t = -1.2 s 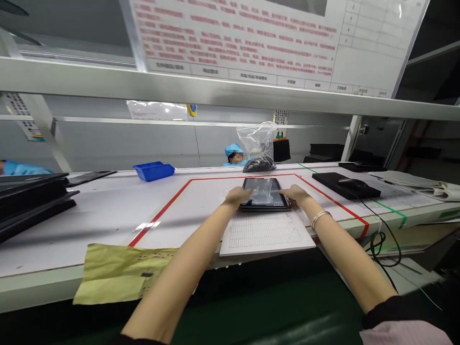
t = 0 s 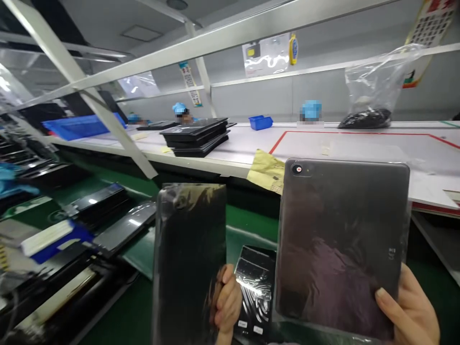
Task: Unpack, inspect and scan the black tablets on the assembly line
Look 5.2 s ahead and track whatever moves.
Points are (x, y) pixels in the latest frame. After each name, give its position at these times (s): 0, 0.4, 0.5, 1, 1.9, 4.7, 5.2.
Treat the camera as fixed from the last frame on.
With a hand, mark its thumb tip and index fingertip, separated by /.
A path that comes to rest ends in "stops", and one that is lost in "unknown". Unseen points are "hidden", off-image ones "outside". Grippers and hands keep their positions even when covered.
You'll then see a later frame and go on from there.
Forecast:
black tablet in plastic sleeve: (190, 264) (179, 278) (203, 269) (192, 244) (179, 123) hidden hidden
dark gray tablet in plastic sleeve: (341, 247) (277, 252) (258, 254) (195, 245) (181, 129) hidden hidden
black tablet with two white labels: (254, 290) (254, 290) (254, 290) hidden hidden (251, 282) (257, 286)
left hand: (228, 272)/(222, 284) (214, 271)/(210, 286) (192, 271)/(193, 274) (163, 255)/(170, 249) (165, 122)/(164, 125) unknown

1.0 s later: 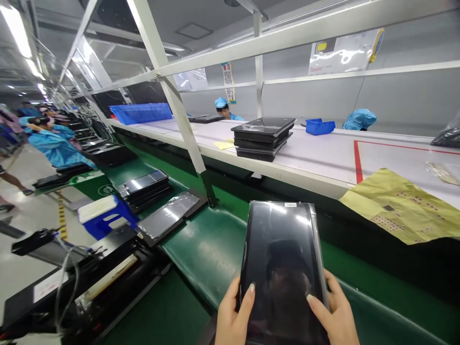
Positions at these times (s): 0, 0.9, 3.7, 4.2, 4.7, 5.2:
black tablet in plastic sleeve: (282, 273) (258, 119) hidden hidden hidden hidden
dark gray tablet in plastic sleeve: (287, 275) (258, 125) hidden hidden hidden hidden
black tablet with two white labels: hidden hidden (312, 318) (315, 323) outside outside
left hand: (253, 283)/(251, 271) (239, 117)/(238, 120) unknown
right hand: (310, 292)/(314, 270) (270, 121)/(273, 121) outside/(342, 340) outside/(336, 336) outside outside/(357, 336)

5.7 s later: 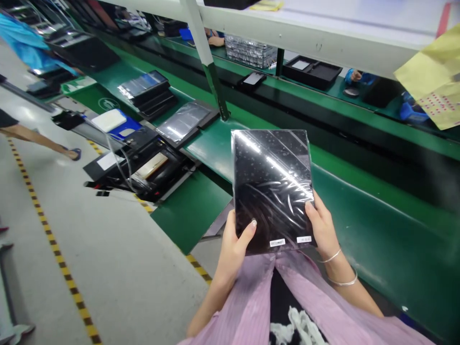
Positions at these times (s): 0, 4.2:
black tablet with two white labels: (273, 190) (103, 138)
left hand: (252, 221)/(246, 209) (97, 138)/(101, 140)
right hand: (305, 203)/(306, 185) (122, 93)/(134, 102)

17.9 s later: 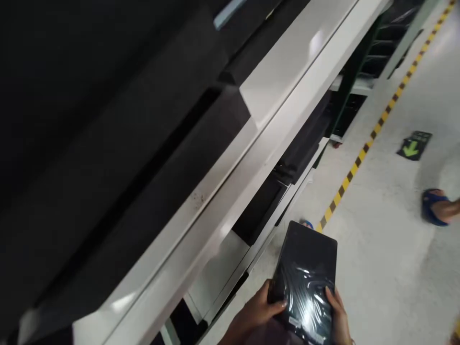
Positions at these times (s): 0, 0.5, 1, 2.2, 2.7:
black tablet with two white labels: (305, 281) (309, 294) (313, 253) (309, 226) (304, 222)
left hand: (284, 300)/(279, 284) (290, 331)/(280, 311) (300, 262)/(296, 256) (299, 238)/(297, 231) (293, 234)/(292, 229)

